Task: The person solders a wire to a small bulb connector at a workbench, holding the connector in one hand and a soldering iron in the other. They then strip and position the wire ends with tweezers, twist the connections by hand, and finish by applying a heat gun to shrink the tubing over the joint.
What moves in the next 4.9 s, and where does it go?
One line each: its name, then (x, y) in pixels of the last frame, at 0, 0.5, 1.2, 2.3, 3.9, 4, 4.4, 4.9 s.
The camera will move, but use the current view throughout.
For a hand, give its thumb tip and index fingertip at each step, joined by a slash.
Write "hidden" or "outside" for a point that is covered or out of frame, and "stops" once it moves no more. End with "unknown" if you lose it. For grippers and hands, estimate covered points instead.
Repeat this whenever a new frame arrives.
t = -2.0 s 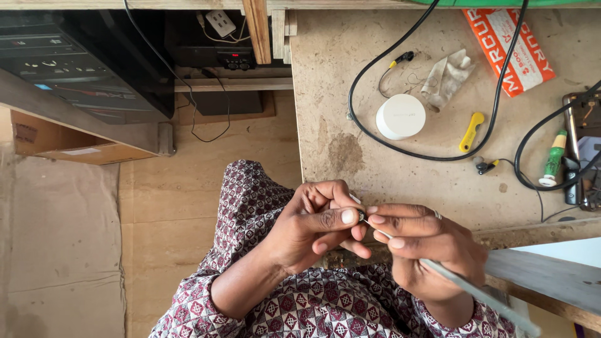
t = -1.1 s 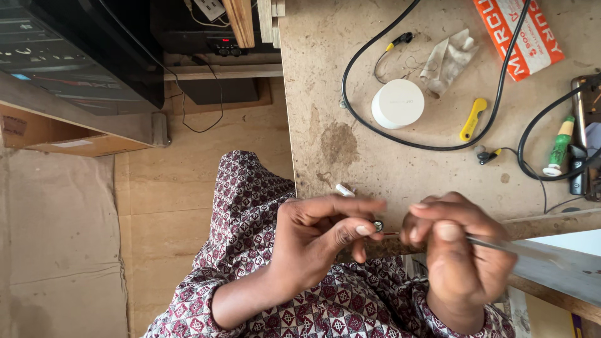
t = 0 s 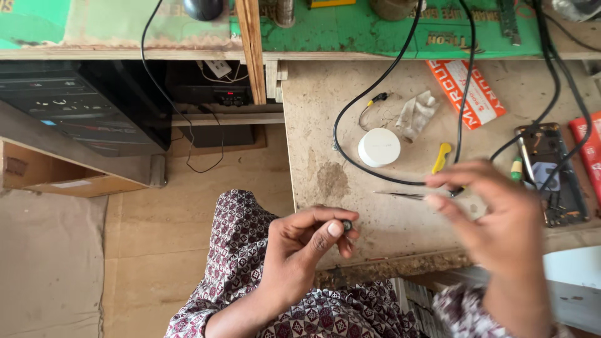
small black connector: (347, 225) (357, 196) (368, 207) (377, 216) (434, 188) (441, 193) (440, 203) (388, 159)
left hand: (339, 229)/(353, 215) (350, 199)/(362, 190) (356, 205)/(359, 204) (360, 213)/(362, 203) unknown
right hand: (425, 195)/(429, 179) outside (371, 215)/(368, 180) (382, 223)/(393, 214) (422, 178)/(445, 166) (423, 179)/(449, 170) (433, 196)/(460, 184) (390, 175)/(401, 156)

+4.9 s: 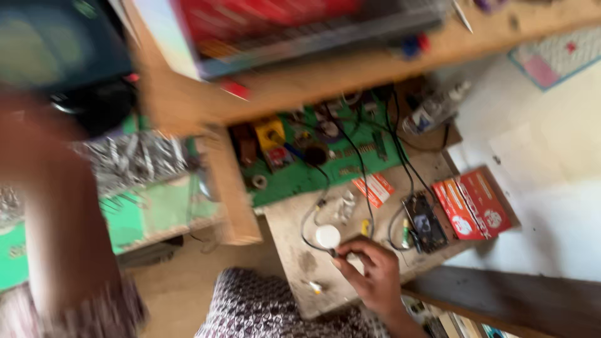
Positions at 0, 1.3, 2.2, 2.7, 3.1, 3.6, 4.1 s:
small black connector: (333, 253) (356, 319) (359, 285) (360, 278) (363, 275) (346, 293) (363, 278)
small round silver piece: hidden hidden (338, 264) (327, 144) (334, 154) hidden hidden
left hand: (71, 59)/(71, 34) (347, 299)/(350, 298) (339, 267)/(338, 256) (352, 154)/(353, 149) (358, 166)/(359, 162) (341, 295)/(345, 282) (344, 282)/(345, 274)
right hand: (336, 261)/(339, 250) (354, 303)/(357, 293) (362, 280)/(360, 268) (356, 271)/(355, 264) (358, 269)/(358, 260) (351, 282)/(355, 275) (370, 271)/(373, 265)

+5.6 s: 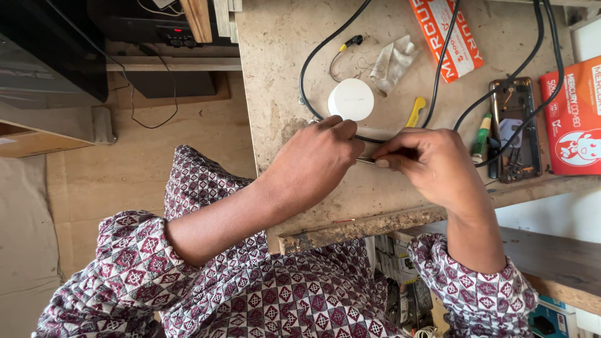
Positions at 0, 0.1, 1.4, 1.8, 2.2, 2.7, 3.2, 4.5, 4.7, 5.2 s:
black and yellow heat gun: hidden hidden hidden hidden hidden hidden hidden outside (586, 87) (536, 101)
left hand: (338, 158)/(344, 155) (339, 157)/(349, 153) (290, 165)/(302, 157) (314, 187)/(315, 162) (317, 189)/(314, 158) (318, 184)/(318, 161) outside (385, 294)/(392, 291) (325, 187)/(327, 184) (325, 152)/(327, 140)

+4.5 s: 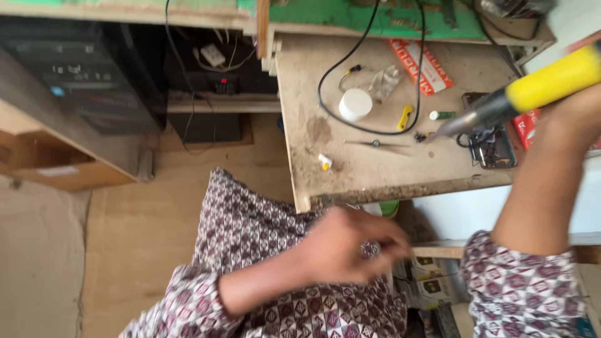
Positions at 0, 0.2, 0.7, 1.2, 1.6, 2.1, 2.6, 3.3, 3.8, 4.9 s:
black and yellow heat gun: (559, 80) (514, 78) (483, 90) (474, 96) (471, 100) (473, 102) (473, 102) (469, 104) stops
left hand: (395, 249)/(400, 247) (339, 168)/(341, 166) (338, 152)/(339, 143) (329, 133)/(331, 131) (331, 139)/(334, 133) (338, 147)/(338, 140) (339, 146)/(338, 138) (340, 147)/(339, 139) (340, 147)/(339, 140) (340, 155)/(340, 147)
right hand: outside/(587, 15) (578, 71)/(563, 41) (515, 101)/(531, 59) (523, 108)/(503, 58) (533, 110)/(492, 64) (533, 122)/(495, 64) (531, 122)/(490, 67) (524, 129)/(490, 72) (515, 129)/(487, 72) (520, 130)/(492, 73)

